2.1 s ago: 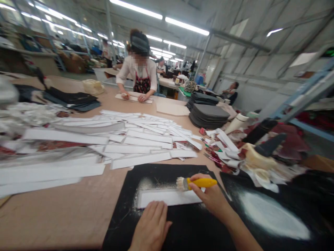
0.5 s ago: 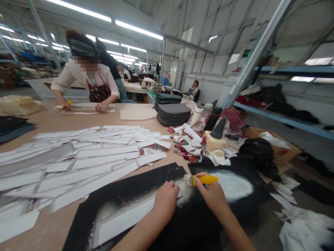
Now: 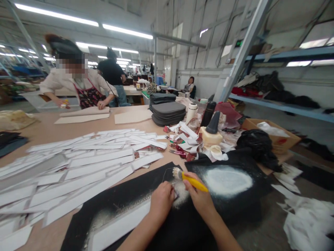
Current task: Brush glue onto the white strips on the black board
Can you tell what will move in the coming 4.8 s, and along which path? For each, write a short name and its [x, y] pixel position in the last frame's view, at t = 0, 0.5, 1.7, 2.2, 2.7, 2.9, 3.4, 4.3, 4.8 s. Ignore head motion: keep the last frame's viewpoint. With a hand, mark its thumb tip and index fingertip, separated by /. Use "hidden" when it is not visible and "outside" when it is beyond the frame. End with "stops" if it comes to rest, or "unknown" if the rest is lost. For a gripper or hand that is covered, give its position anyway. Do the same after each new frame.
yellow-handled glue brush: [190, 181] [177, 189] [165, 195] [170, 175] [174, 160] [176, 155] [176, 143] [160, 192] [155, 193]
red patterned strip with white backing: [133, 220] [140, 203] [4, 187] [48, 124] [121, 120] [137, 144] hidden hidden hidden
left hand: [171, 190]/[173, 193] [130, 186]/[132, 185] outside [42, 118]/[45, 121] [118, 123]/[119, 121] [132, 145]/[137, 140] [142, 213]/[142, 220] [144, 199]/[145, 202] [144, 203]/[145, 205]
right hand: [186, 181]/[183, 176] [174, 191]/[170, 187] [158, 204]/[158, 195] unknown

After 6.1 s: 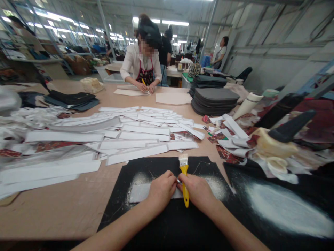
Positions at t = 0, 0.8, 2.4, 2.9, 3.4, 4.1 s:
yellow-handled glue brush: [185, 180] [185, 179] [184, 178] [222, 151] [172, 202] [176, 192]
left hand: [175, 183]/[176, 185] [175, 183]/[175, 186] [172, 182]/[173, 185] [98, 181]/[102, 187] [27, 238]/[38, 216] [137, 220]/[138, 207]
right hand: [181, 184]/[182, 183] [180, 185]/[181, 182] [179, 183]/[180, 182] [214, 150]/[215, 146] [174, 204]/[164, 200] [176, 196]/[168, 184]

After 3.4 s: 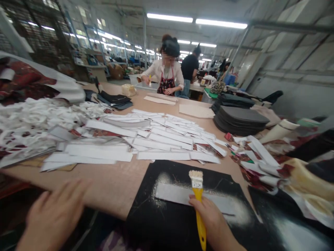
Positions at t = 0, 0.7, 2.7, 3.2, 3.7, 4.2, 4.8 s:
yellow-handled glue brush: [199, 207] [203, 199] outside outside [253, 207] [186, 181] [245, 195]
left hand: [88, 199]/[94, 186] [164, 214]/[165, 203] unknown
right hand: [200, 209]/[190, 203] [202, 203]/[195, 189] outside outside [227, 199]/[227, 196] [183, 181]/[184, 185] [232, 193]/[233, 198]

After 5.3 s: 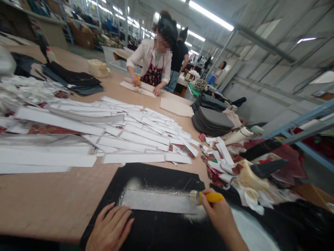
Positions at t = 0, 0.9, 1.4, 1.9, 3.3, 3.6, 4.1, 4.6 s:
yellow-handled glue brush: [207, 198] hidden hidden [139, 190] [176, 162] [172, 166] [174, 187] [205, 205]
short white strip: hidden hidden [53, 161] [8, 178] [141, 163] [136, 161] [156, 169] [144, 204]
long white strip: hidden hidden [24, 158] outside outside [23, 182] stops
left hand: [130, 217]/[135, 212] [121, 189]/[120, 190] [89, 164]/[94, 165] [56, 180]/[64, 181] outside [106, 159]/[110, 147] [151, 171]/[161, 158] [129, 189]/[130, 187]

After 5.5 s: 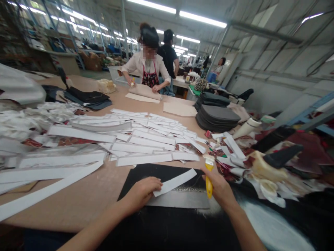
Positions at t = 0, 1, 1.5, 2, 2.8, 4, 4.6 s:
yellow-handled glue brush: [209, 177] [207, 163] [198, 179] [204, 184] [211, 191] [210, 193] [192, 195]
short white strip: [175, 182] [172, 180] [180, 181] [175, 192] [176, 198] [173, 199] [170, 199]
left hand: [153, 188]/[163, 191] [147, 189]/[157, 189] [161, 181]/[170, 180] [148, 186]/[147, 189] [144, 195]/[145, 190] [142, 193]/[144, 188] [141, 194]/[150, 186]
right hand: [206, 176]/[202, 168] [200, 163]/[202, 165] [190, 181]/[189, 171] unknown

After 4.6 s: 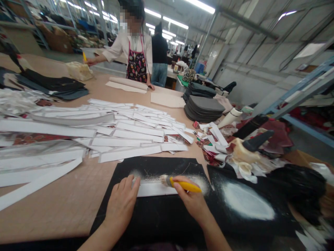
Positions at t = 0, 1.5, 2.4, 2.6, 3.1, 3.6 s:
yellow-handled glue brush: [181, 184] [132, 171] [204, 176] [218, 178] [217, 187] [216, 190]
short white strip: [159, 190] [150, 190] [158, 189] stops
left hand: [129, 188]/[139, 179] [163, 221]/[159, 200] [170, 195]/[174, 195] [170, 193]/[172, 195] [188, 189]/[187, 191] [191, 184]/[190, 187]
right hand: [177, 184]/[173, 179] [128, 176]/[130, 176] [199, 175]/[198, 178] [216, 176]/[213, 176] [213, 186]/[208, 179] [214, 188]/[208, 181]

